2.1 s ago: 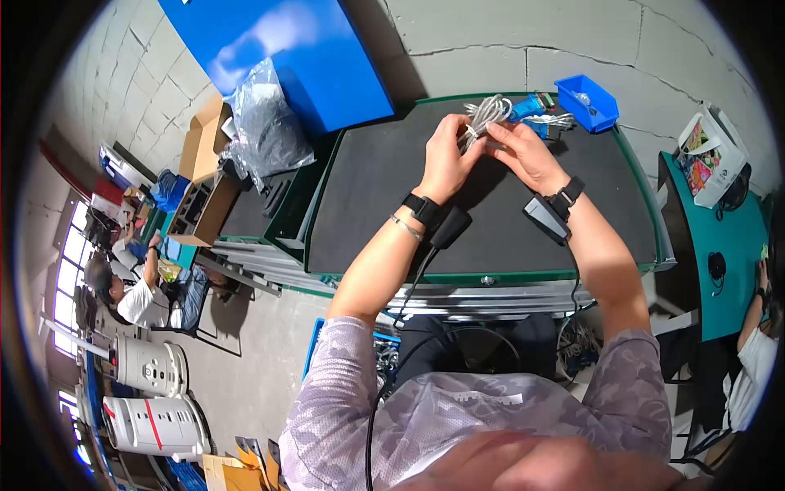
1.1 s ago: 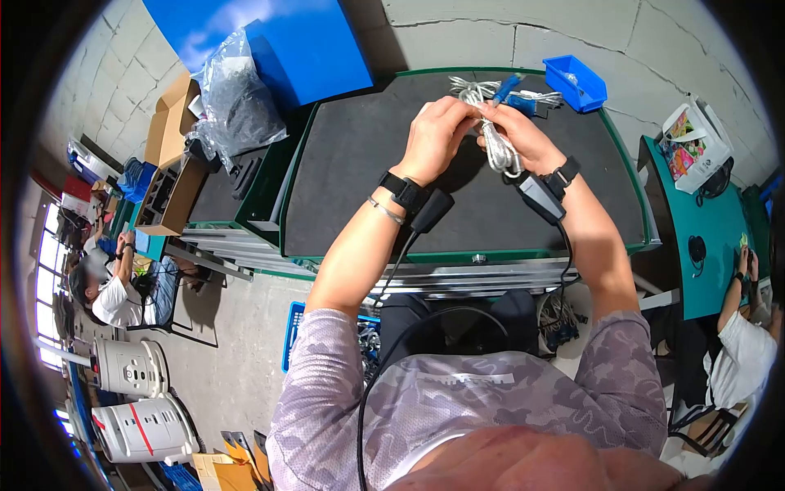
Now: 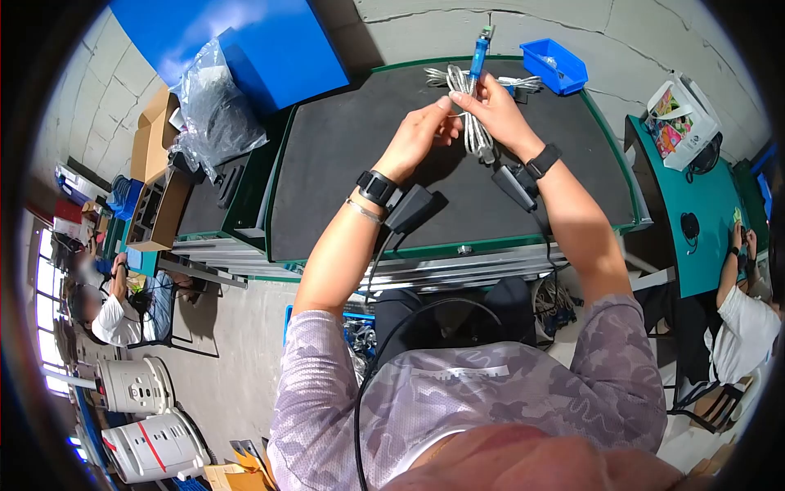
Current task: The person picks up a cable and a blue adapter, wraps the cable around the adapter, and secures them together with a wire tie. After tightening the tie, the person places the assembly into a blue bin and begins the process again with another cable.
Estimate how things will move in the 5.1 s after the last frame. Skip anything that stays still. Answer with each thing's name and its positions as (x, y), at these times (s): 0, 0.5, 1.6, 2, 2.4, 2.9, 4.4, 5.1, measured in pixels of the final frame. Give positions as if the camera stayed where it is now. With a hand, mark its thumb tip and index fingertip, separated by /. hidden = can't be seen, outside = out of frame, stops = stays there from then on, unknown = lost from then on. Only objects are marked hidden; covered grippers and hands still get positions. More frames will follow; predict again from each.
coiled silver cable with blue adapter: (471, 113) (473, 115) (467, 109) (465, 109) (466, 103) (462, 104) (463, 107) (454, 112)
white wire twist tie: (460, 115) (465, 114) (455, 112) (454, 108) (456, 103) (449, 101) (452, 111) (444, 109)
left hand: (455, 111)/(458, 125) (456, 122)/(453, 115) (454, 117)/(451, 119) (443, 114)/(443, 106) (447, 111)/(445, 110) (443, 106)/(441, 117) (446, 121)/(440, 121) (437, 105)/(440, 115)

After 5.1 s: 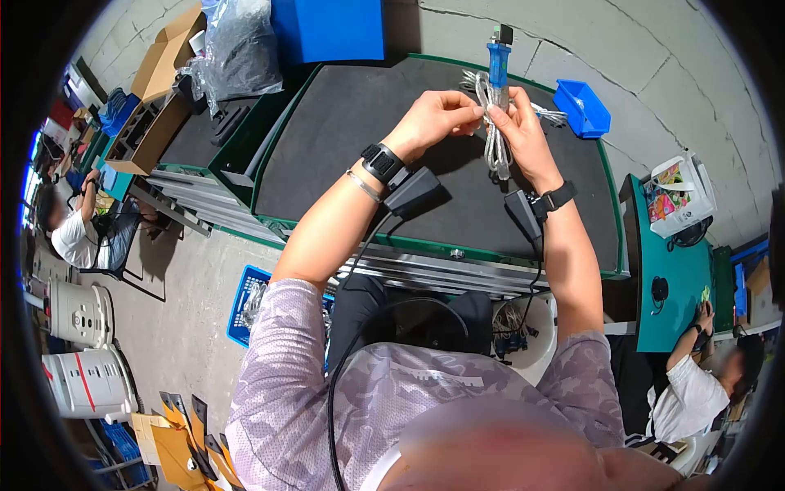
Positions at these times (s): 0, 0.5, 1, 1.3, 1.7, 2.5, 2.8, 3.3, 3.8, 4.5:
left hand: (479, 108)/(478, 119) (479, 115)/(476, 111) (481, 109)/(477, 109) (479, 104)/(480, 107) (479, 108)/(478, 102) (481, 111)/(480, 98) (484, 114)/(479, 113) (484, 109)/(475, 125) (477, 118)/(469, 112) (465, 114)/(458, 108)
right hand: (492, 108)/(492, 97) (499, 100)/(505, 91) (502, 102)/(497, 97) (499, 106)/(498, 93) (489, 110)/(495, 92) (507, 103)/(500, 94) (504, 102)/(504, 85) (497, 107)/(498, 89) (495, 109)/(496, 95) (516, 102)/(503, 96)

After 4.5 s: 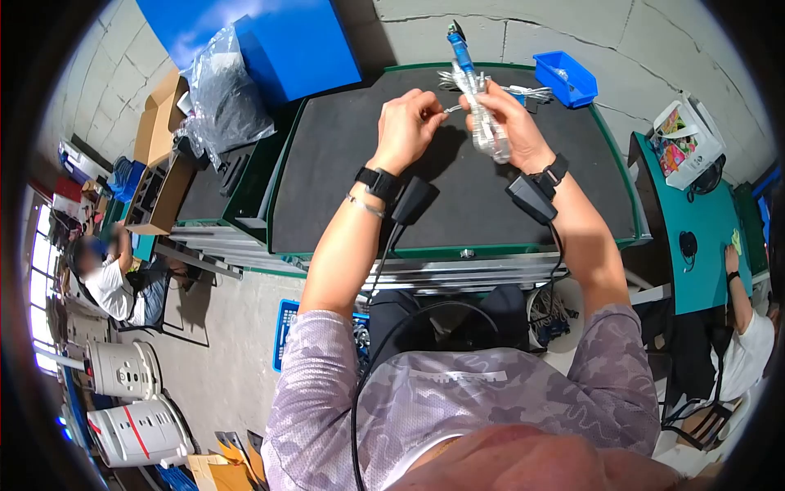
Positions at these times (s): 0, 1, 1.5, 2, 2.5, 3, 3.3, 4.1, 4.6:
coiled silver cable with blue adapter: (480, 110) (457, 125) (462, 122) (465, 118) (465, 116) (465, 110) (459, 98) (485, 105) (469, 118)
white wire twist tie: (451, 109) (441, 123) (437, 129) stops
left hand: (441, 116)/(432, 112) (432, 90)/(445, 90) (403, 74)/(436, 83) (410, 81)/(432, 94) (416, 83)/(433, 96) (411, 81)/(435, 85) (415, 83)/(434, 90) (417, 87)/(427, 78) (427, 96)/(440, 85)
right hand: (484, 91)/(471, 89) (452, 132)/(449, 136) (453, 124)/(447, 127) (458, 113)/(437, 118) (455, 117)/(452, 115) (454, 116)/(449, 110) (461, 115)/(460, 100) (475, 100)/(463, 98) (459, 122)/(448, 116)

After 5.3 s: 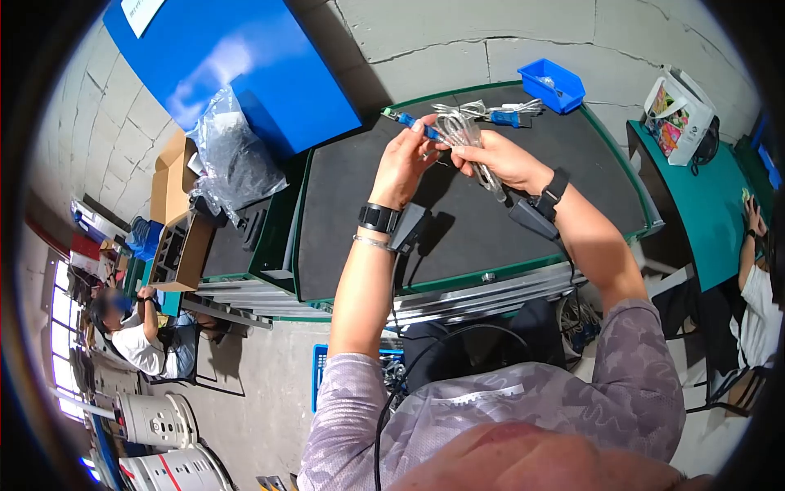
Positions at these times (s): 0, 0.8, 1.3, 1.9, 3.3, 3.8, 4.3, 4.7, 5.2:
coiled silver cable with blue adapter: (466, 144) (466, 153) (476, 137) (469, 146) (451, 160) (459, 153) (458, 148) (455, 152) (452, 164)
left hand: (418, 122)/(436, 120) (426, 124)/(441, 118) (420, 124)/(438, 122) (433, 126)/(444, 134) (433, 128)/(437, 106) (431, 126)/(436, 112) (461, 145)/(457, 133) (461, 145)/(459, 130) (450, 148)/(459, 130)
right hand: (457, 151)/(448, 153) (454, 155)/(445, 160) (464, 129)/(452, 136) (456, 141)/(447, 150) (459, 141)/(433, 165) (454, 147)/(447, 161) (454, 149)/(443, 155) (451, 164)/(443, 162) (450, 162)/(435, 160)

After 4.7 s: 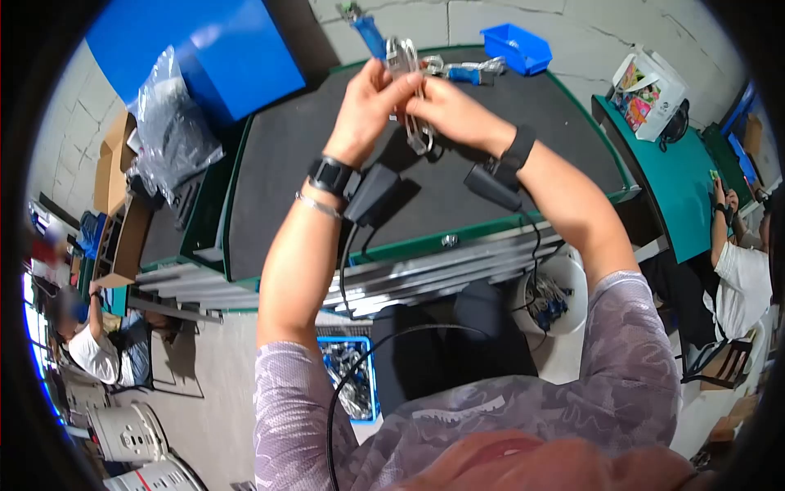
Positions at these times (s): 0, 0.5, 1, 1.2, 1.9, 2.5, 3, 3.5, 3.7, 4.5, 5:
coiled silver cable with blue adapter: (408, 88) (405, 99) (403, 85) (404, 84) (401, 95) (437, 72) (446, 57) (427, 85) (419, 89) (407, 84) (425, 85)
left hand: (416, 77)/(414, 65) (403, 76)/(415, 63) (387, 66)/(388, 63) (384, 68)/(386, 66) (381, 72)/(389, 61) (367, 62)/(372, 62) (351, 61)/(355, 51) (383, 73)/(388, 57) (392, 77)/(397, 66) (349, 53)/(382, 61) (353, 52)/(367, 54)
right hand: (403, 102)/(394, 103) (402, 95)/(384, 97) (399, 92)/(394, 99) (397, 92)/(397, 99) (397, 91)/(379, 100) (435, 50)/(422, 54) (444, 44)/(434, 42) (416, 66)/(411, 66) (406, 76)/(399, 78) (399, 105)/(400, 103) (412, 74)/(399, 84)

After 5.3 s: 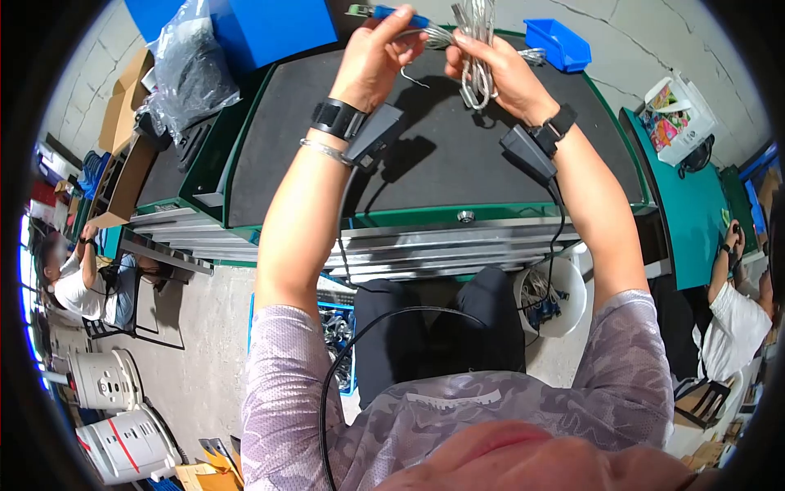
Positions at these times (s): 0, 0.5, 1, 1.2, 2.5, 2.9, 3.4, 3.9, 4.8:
coiled silver cable with blue adapter: (475, 52) (467, 51) (461, 63) (463, 62) (487, 46) (459, 54) (474, 41) (474, 40) (488, 36)
left hand: (399, 12)/(413, 14) (415, 18)/(427, 11) (417, 20)/(430, 15) (418, 21)/(433, 17) (427, 40)/(430, 42) (462, 50)/(462, 47) (425, 32)/(431, 27) (426, 31)/(431, 32) (393, 14)/(399, 19)
right hand: (463, 35)/(451, 49) (449, 47)/(448, 64) (446, 57)/(435, 68) (445, 53)/(435, 65) (473, 31)/(466, 36) (449, 62)/(442, 53) (462, 39)/(456, 31) (464, 36)/(459, 24) (479, 24)/(477, 13)

